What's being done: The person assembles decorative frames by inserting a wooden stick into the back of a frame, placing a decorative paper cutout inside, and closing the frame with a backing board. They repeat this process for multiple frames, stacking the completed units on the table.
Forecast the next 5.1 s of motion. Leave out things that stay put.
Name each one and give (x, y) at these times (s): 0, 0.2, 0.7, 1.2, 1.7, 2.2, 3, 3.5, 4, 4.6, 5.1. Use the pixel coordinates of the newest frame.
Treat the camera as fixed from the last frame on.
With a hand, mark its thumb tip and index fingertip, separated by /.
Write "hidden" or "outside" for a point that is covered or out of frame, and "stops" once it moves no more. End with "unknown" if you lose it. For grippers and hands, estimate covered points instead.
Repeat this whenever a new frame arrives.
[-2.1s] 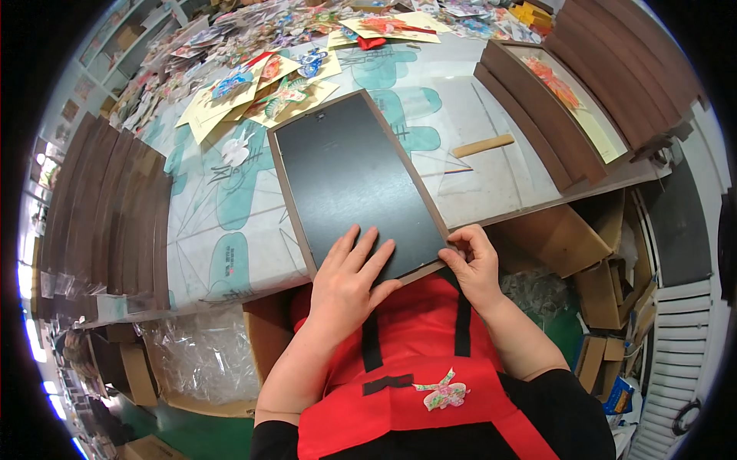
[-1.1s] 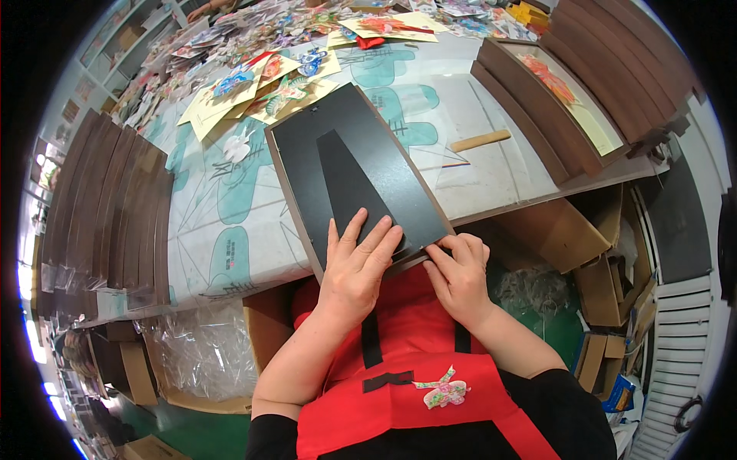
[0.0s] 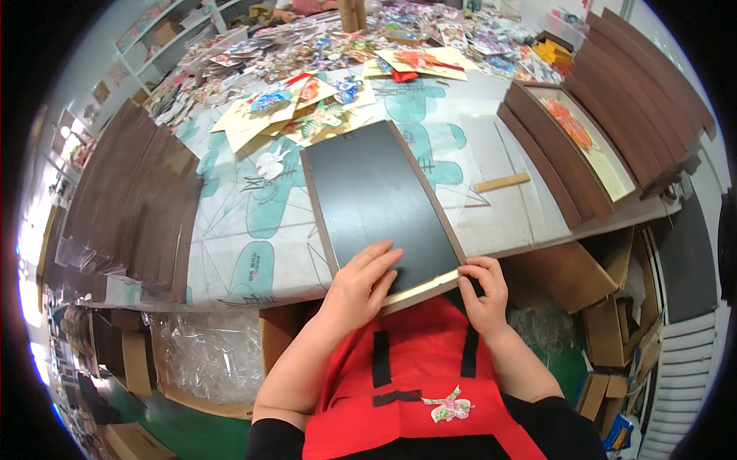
black backing board: (379, 205) (380, 209) (386, 220) (382, 222) (381, 218) (379, 219) (376, 219) (377, 216) (380, 214) (373, 214) (367, 213)
flat wooden stick: (501, 183) (501, 183) (501, 183) (501, 183) (499, 182) (408, 140) (356, 158) (357, 154) (335, 177) (347, 180) (363, 266)
left hand: (392, 275)/(398, 250) (362, 211)/(359, 182) (349, 161)/(334, 143) (378, 179)/(360, 162) (393, 223)/(375, 190) (399, 237)/(381, 200) (405, 234)/(385, 195) (406, 231)/(385, 195) (405, 232)/(388, 202) (417, 287)/(405, 257) (402, 320)/(403, 294)
right hand: (461, 280)/(464, 270) (448, 293)/(464, 264) (443, 298)/(469, 264) (444, 298)/(469, 265) (500, 190)/(496, 179) (411, 143)/(395, 128) (358, 161)/(346, 153) (358, 156)/(345, 150) (336, 180)/(319, 175) (353, 185)/(334, 175) (379, 267)/(352, 265)

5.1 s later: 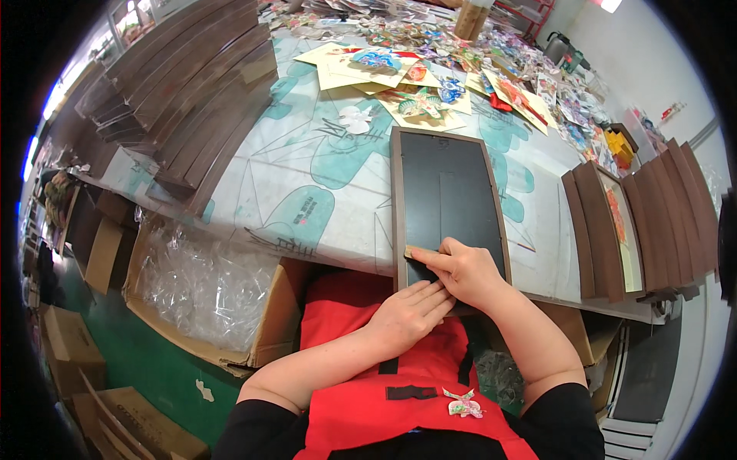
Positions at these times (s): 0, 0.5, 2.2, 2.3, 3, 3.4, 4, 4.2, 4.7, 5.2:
brown shadow-box frame with red kite artwork: (449, 213) (450, 216) (444, 214) (445, 215) (449, 211) (447, 212) (442, 211) (444, 211) (441, 212) (434, 226)
black backing board: (449, 213) (450, 216) (444, 214) (445, 215) (449, 211) (447, 212) (442, 211) (444, 211) (441, 212) (434, 226)
flat wooden stick: (431, 259) (498, 204) (494, 252) (495, 252) (488, 295) (485, 293) (538, 241) stops
left hand: (438, 320)/(452, 298) (435, 321)/(453, 297) (435, 312)/(458, 297) (434, 311)/(458, 297) (454, 306)/(465, 272) (452, 305)/(464, 272) (384, 228)/(378, 195) (383, 229)/(382, 196) (384, 232)/(379, 199) (379, 212)/(369, 186)
right hand: (438, 265)/(415, 253) (499, 210)/(493, 187) (495, 267)/(499, 241) (495, 265)/(498, 241) (477, 294)/(487, 297) (473, 292)/(486, 296) (500, 229)/(504, 211) (488, 231)/(491, 209) (482, 235)/(491, 211) (487, 219)/(491, 202)

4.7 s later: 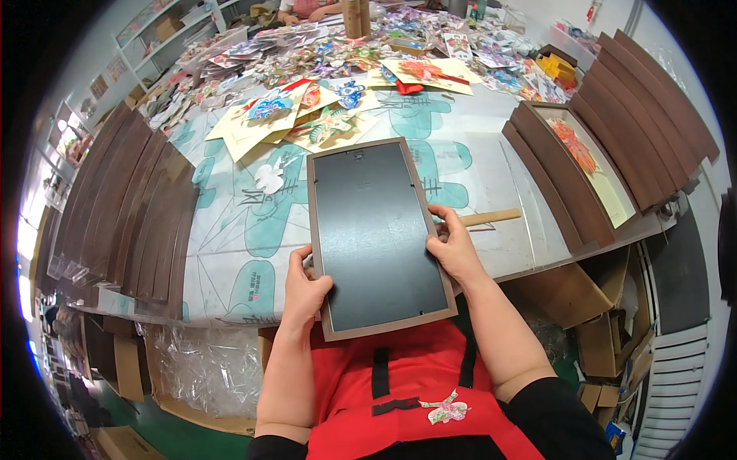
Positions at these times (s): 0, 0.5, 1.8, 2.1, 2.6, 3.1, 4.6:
brown shadow-box frame with red kite artwork: (375, 235) (375, 251) (372, 252) (374, 254) (375, 255) (372, 257) (399, 178)
black backing board: (375, 235) (375, 251) (372, 252) (374, 254) (375, 255) (372, 257) hidden
left hand: (327, 278)/(313, 247) (315, 262)/(301, 238) (331, 174)/(324, 173) (334, 173)/(320, 161) (311, 334)/(295, 305) (338, 334)/(343, 315) (373, 287)/(318, 213)
right hand: (427, 238)/(430, 208) (427, 219)/(428, 198) (409, 202)/(408, 189) (410, 202)/(409, 189) (430, 283)/(437, 234) (432, 323)/(447, 263) (479, 285)/(458, 249)

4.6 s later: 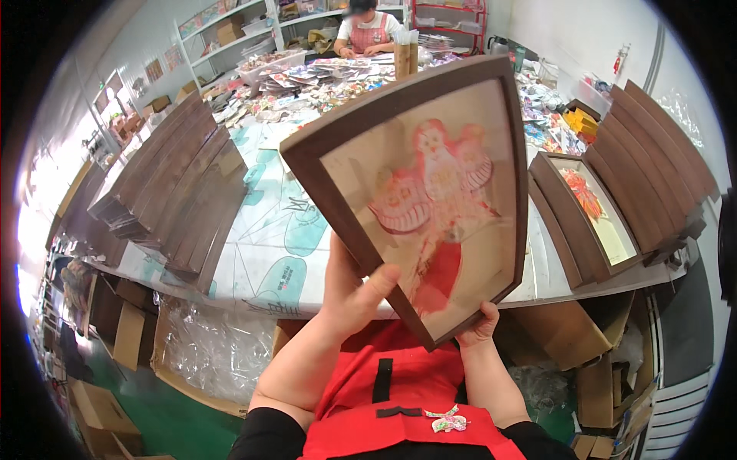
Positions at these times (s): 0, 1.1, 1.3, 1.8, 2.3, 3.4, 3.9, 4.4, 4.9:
brown shadow-box frame with red kite artwork: (426, 201) (377, 186) (453, 194) (339, 206) (326, 210) (400, 231) (352, 257) (412, 236) (418, 233)
left hand: (396, 269)/(363, 213) (356, 262)/(334, 233) (444, 271)/(412, 235) (319, 269)/(313, 245) (293, 277)/(295, 250) (335, 267)/(338, 240) (373, 218)/(337, 160) (359, 297)/(323, 248) (355, 271)/(379, 257)
right hand: (483, 305)/(469, 274) (446, 294)/(429, 264) (490, 296)/(470, 262) (427, 302)/(413, 272) (419, 313)/(404, 282) (455, 310)/(458, 283) (426, 332)/(431, 284) (468, 302)/(458, 270) (519, 294)/(456, 267)

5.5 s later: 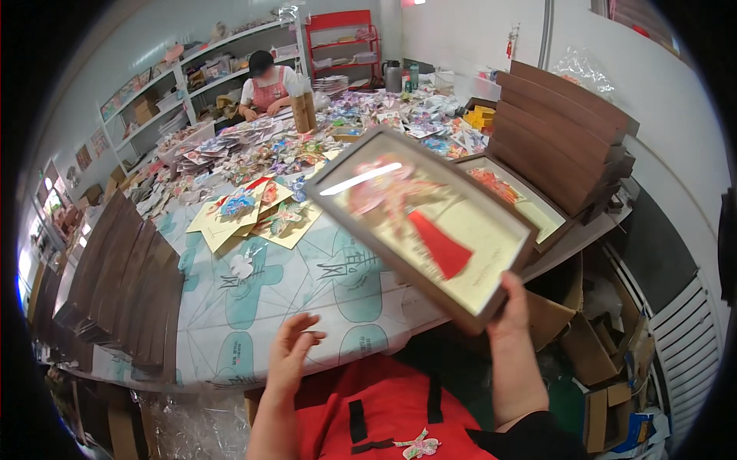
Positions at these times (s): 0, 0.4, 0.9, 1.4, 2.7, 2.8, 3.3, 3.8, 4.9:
brown shadow-box frame with red kite artwork: (421, 224) (509, 186) (512, 190) (506, 187) stops
brown frame with black back: hidden hidden hidden hidden (83, 253) (80, 253) (85, 251) (124, 257) (300, 325)
clear plastic wrap: hidden hidden hidden hidden (83, 253) (80, 253) (85, 251) (124, 257) (300, 325)
left hand: (306, 334)/(307, 315) (247, 362)/(246, 352) (254, 360)/(253, 351) (261, 348)/(262, 341) (95, 312)/(59, 308) (96, 308)/(60, 297) (94, 281)/(87, 259) (118, 324)/(101, 312) (266, 390)/(258, 379)
right hand: (504, 273)/(491, 259) (561, 213)/(555, 213) (570, 218)/(562, 244) (484, 250)/(483, 236) (395, 304)/(390, 303) (393, 305)/(390, 304) (387, 306)/(385, 305) (388, 307)/(387, 305) (472, 272)/(477, 272)

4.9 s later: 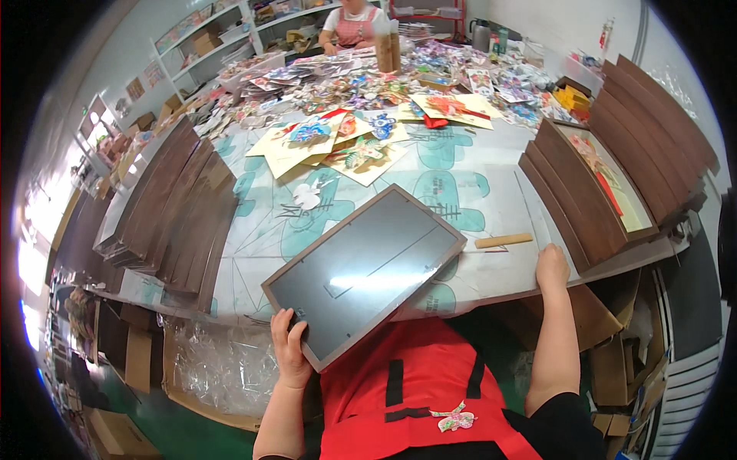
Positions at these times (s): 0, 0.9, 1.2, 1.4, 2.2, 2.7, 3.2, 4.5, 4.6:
brown frame with black back: (364, 271) (381, 256) stops
long thin metal blade: (531, 224) (471, 225) (446, 230) (441, 234) (550, 218) (512, 214) (516, 221) stops
clear plastic wrap: (364, 271) (381, 256) (381, 256) (382, 255) (382, 256) (385, 261) (393, 264) (281, 265) (273, 266)
left hand: (309, 335)/(303, 323) (300, 291)/(304, 276) (300, 291)/(305, 276) (301, 292)/(305, 277) (298, 291)/(302, 277) (376, 318)/(375, 294) (393, 306)/(396, 285) (239, 273)/(220, 263) (233, 282)/(214, 272)
right hand: (542, 253)/(546, 254) (408, 269)/(402, 273) (371, 285)/(367, 289) (363, 289)/(361, 291) (480, 263)/(479, 270) (533, 245)/(534, 243) (447, 289)/(448, 268) (422, 304)/(424, 263) (422, 304)/(424, 264)

